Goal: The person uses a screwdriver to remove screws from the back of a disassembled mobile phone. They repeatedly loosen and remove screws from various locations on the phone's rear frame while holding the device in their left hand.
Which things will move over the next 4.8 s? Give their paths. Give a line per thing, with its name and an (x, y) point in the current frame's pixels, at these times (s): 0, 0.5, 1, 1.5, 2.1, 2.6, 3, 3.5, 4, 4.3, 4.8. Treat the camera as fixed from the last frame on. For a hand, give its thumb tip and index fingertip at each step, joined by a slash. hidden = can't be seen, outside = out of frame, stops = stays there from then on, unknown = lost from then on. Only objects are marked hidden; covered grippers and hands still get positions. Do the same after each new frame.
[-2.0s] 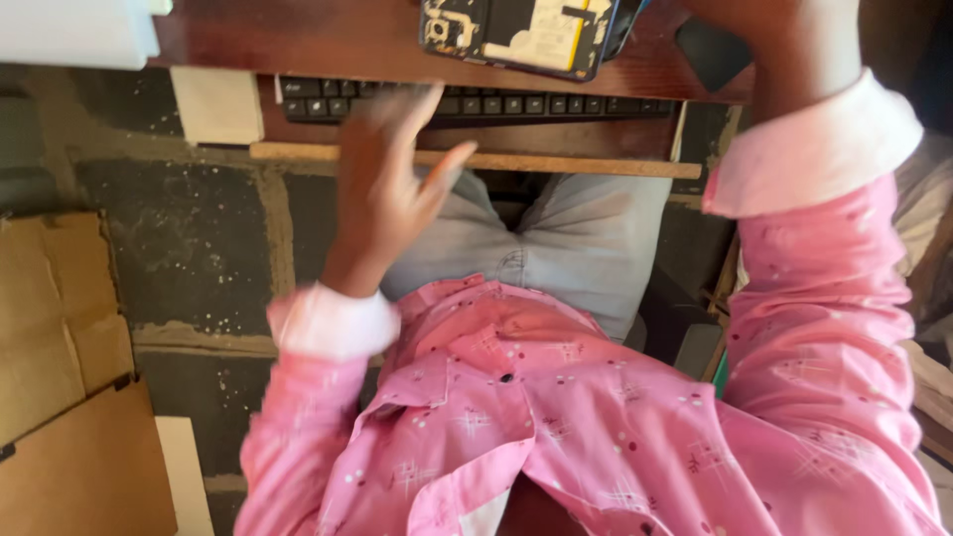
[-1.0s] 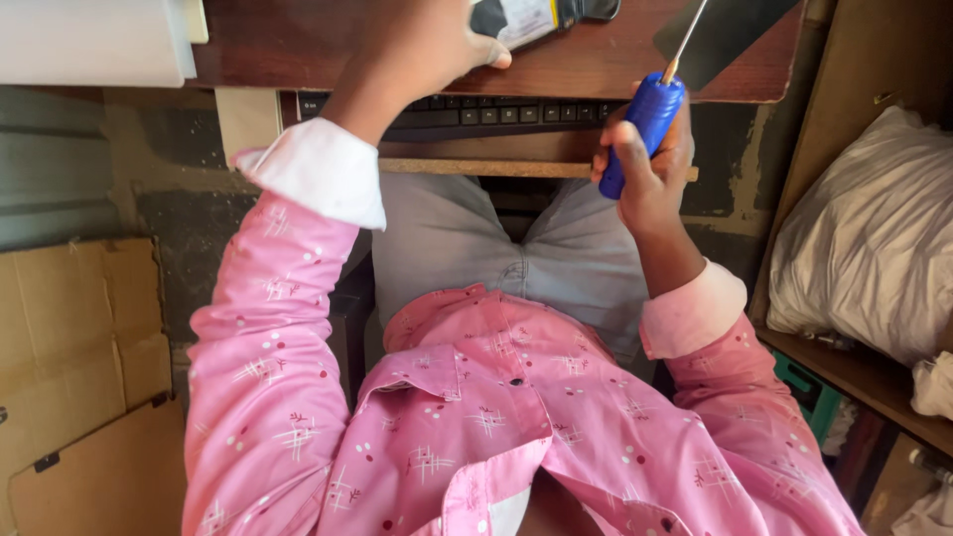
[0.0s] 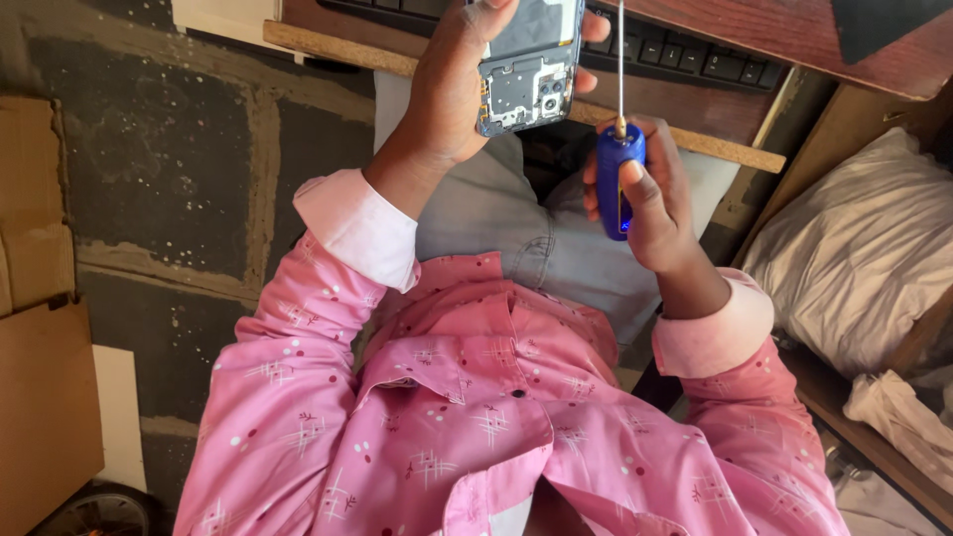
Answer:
disassembled mobile phone: (530, 33) (509, 25) (503, 25) (505, 28) (503, 31) (500, 32) (500, 33) (504, 32) (505, 29) (510, 29) (517, 28)
blue electric screwdriver: (621, 167) (607, 169) (600, 168) (598, 167) (597, 161) (595, 161) (598, 160) (600, 160) (598, 159) (601, 155) (604, 153)
left hand: outside outside outside outside/(536, 2) outside/(531, 2) outside/(520, 1) outside/(526, 5) outside/(525, 1) outside outside outside
right hand: (634, 167)/(610, 131) (608, 177)/(600, 142) (598, 177)/(594, 143) (596, 178)/(595, 144) (591, 176)/(592, 142) (592, 175)/(593, 144) (594, 173)/(598, 140) (594, 173)/(600, 139) (589, 174)/(599, 138) (591, 170)/(600, 135) (595, 167)/(605, 132)

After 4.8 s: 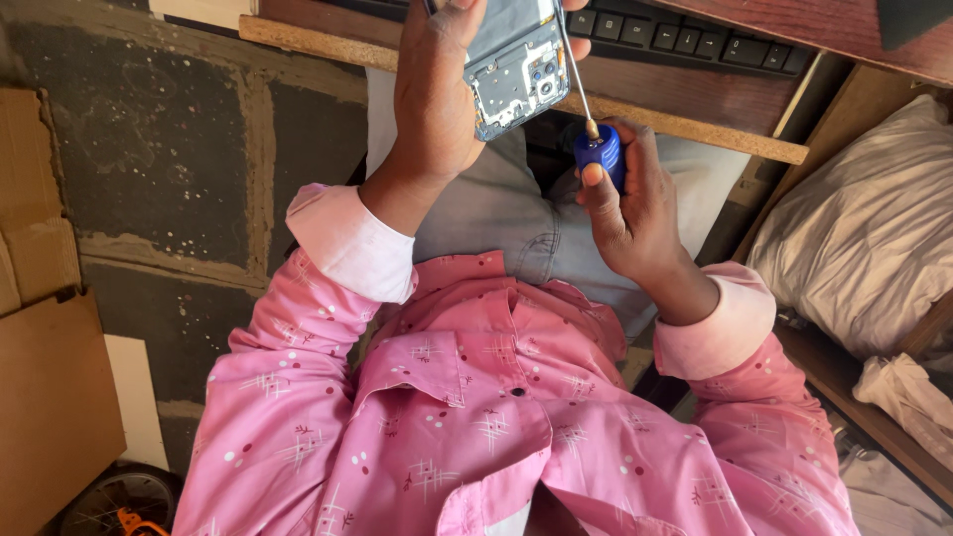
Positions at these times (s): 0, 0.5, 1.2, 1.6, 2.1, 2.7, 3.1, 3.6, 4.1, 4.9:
disassembled mobile phone: (497, 30) (493, 21) (494, 22) (500, 22) (515, 24) (528, 28) (522, 18) (512, 14) (502, 14) (528, 16)
left hand: outside outside outside (469, 5)/outside (492, 16)/outside (515, 36)/outside (507, 22)/outside (491, 12)/outside (480, 6)/outside (519, 28)/outside
right hand: (589, 167)/(600, 128) (581, 171)/(602, 129) (584, 172)/(607, 125) (586, 167)/(607, 122) (591, 161)/(611, 119) (597, 157)/(617, 115) (596, 156)/(621, 113) (594, 163)/(623, 116) (585, 166)/(611, 121) (597, 155)/(623, 114)

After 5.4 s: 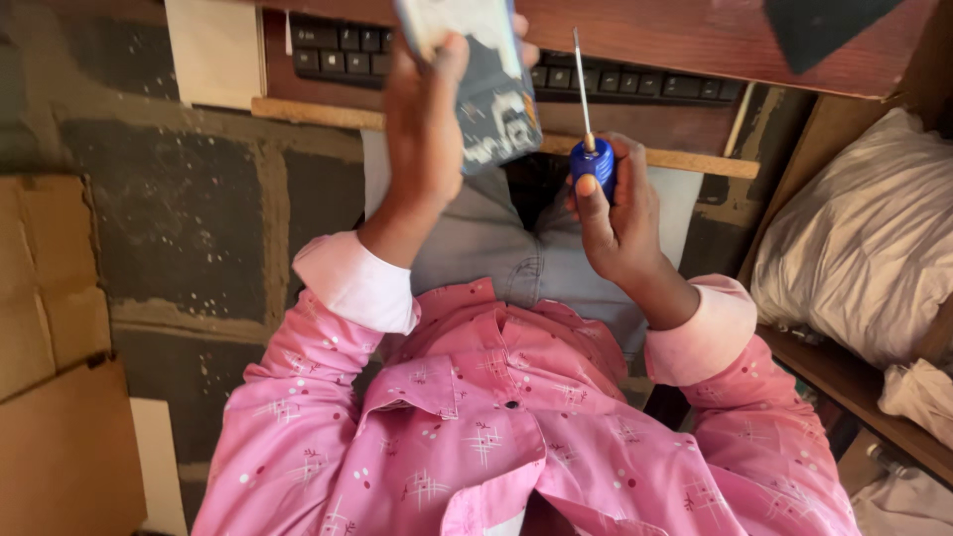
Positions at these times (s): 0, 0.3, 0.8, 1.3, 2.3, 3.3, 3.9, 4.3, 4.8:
disassembled mobile phone: (471, 45) (466, 0) (497, 43) stops
blue electric screwdriver: (593, 165) (597, 161) (589, 172) (625, 279) (650, 283) (702, 292) (766, 236) (733, 269) (815, 265)
left hand: (448, 43)/(467, 18) outside (537, 111)/(552, 66) (482, 255)/(472, 259) (547, 282)/(524, 267) (560, 281)/(537, 273) (546, 270)/(534, 224) (587, 249)/(582, 241) (492, 263)/(479, 243)
right hand: (583, 174)/(592, 140) (587, 173)/(595, 136) (577, 185)/(588, 148) (625, 307)/(609, 252) (645, 319)/(629, 262) (702, 330)/(675, 267) (778, 272)/(765, 216) (735, 304)/(715, 251) (803, 288)/(785, 224)

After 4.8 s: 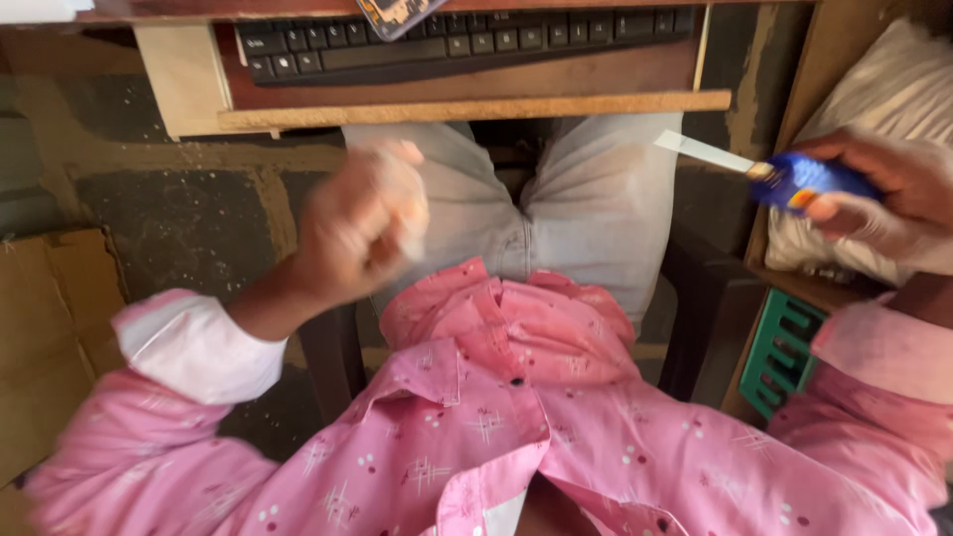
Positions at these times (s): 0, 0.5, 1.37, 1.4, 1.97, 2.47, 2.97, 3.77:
blue electric screwdriver: (804, 183) (567, 229) (512, 237) (513, 236) (509, 216) (525, 195) stops
small yellow and red screwdriver: hidden hidden hidden hidden hidden outside (595, 21) (592, 17)
left hand: (456, 226)/(441, 209) (538, 156)/(574, 138) (513, 138)/(533, 147) (514, 138)/(535, 147) (514, 114)/(534, 121) (532, 88)/(557, 73) (528, 76)/(554, 54) (519, 82)/(546, 56)
right hand: (793, 208)/(768, 148) (598, 219)/(557, 184) (679, 39)/(687, 57) (682, 36)/(687, 55) outside outside (634, 37)/(605, 5) (615, 39)/(547, 11)

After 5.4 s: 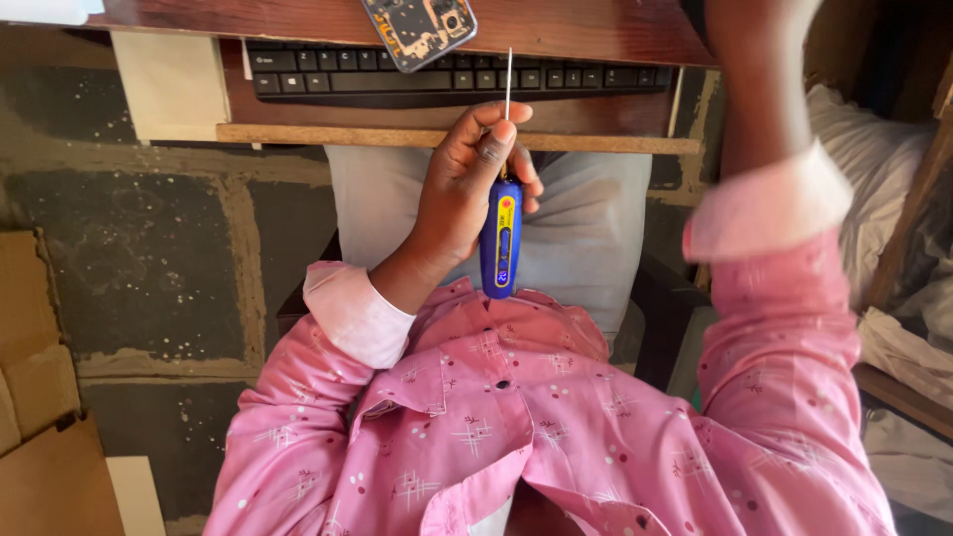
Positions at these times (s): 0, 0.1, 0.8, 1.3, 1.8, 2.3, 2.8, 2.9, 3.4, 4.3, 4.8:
disassembled mobile phone: (415, 19) (415, 19) (415, 19) (362, 17) (363, 39) (381, 44) (385, 47) (387, 47) (401, 56) (390, 53) (391, 48)
blue electric screwdriver: (502, 231) (508, 222) (563, 193) (548, 199) (546, 207) (540, 220) (525, 206) (526, 203) stops
left hand: (502, 130)/(525, 116) (510, 133)/(526, 113) (209, 34)/(254, 76) (347, 27)/(363, 61) (373, 58)/(391, 56) (414, 58)/(402, 31) (418, 67)/(402, 38) (424, 70)/(403, 40) (436, 86)/(404, 53) stops

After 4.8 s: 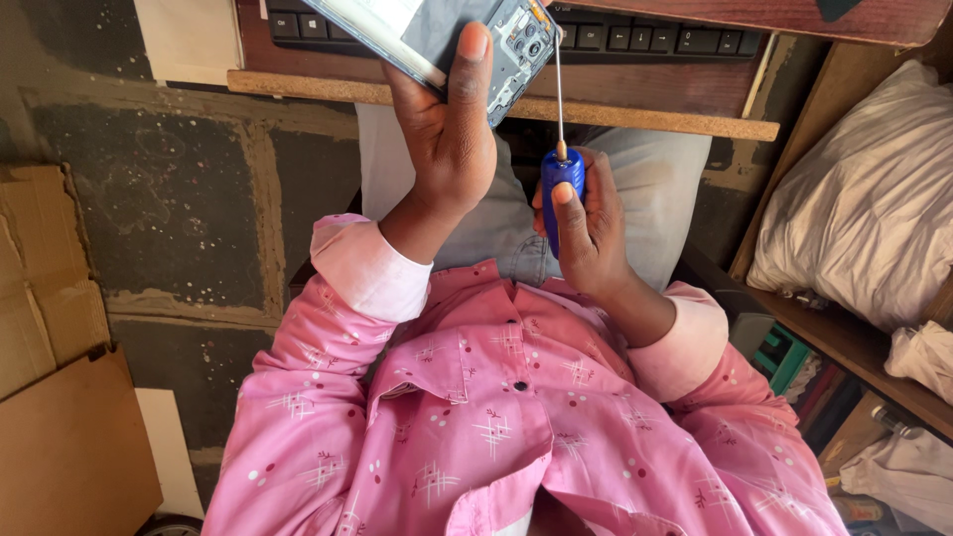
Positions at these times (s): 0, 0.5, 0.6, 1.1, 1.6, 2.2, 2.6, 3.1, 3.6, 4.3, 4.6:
disassembled mobile phone: (429, 22) (437, 27) (435, 28) (451, 29) (436, 21) (437, 21) (444, 23) (415, 22) (405, 44) (409, 58) (405, 55)
blue electric screwdriver: (561, 186) (562, 187) (562, 187) (566, 181) (565, 180) (567, 176) (573, 171) (581, 171) (559, 184) stops
left hand: (474, 57)/(436, 10) (487, 59)/(445, 2) (487, 58)/(446, 1) (491, 57)/(488, 11) (482, 51)/(475, 6) (480, 50)/(469, 6) (483, 51)/(465, 4) (464, 51)/(439, 3) (464, 68)/(495, 15) (417, 73)/(497, 16) (412, 69)/(493, 15)
right hand: (562, 185)/(556, 161) (563, 188)/(557, 161) (563, 188)/(557, 161) (564, 184)/(562, 157) (564, 183)/(560, 159) (563, 182)/(563, 156) (564, 179)/(571, 152) (578, 176)/(578, 147) (558, 189)/(553, 165) stops

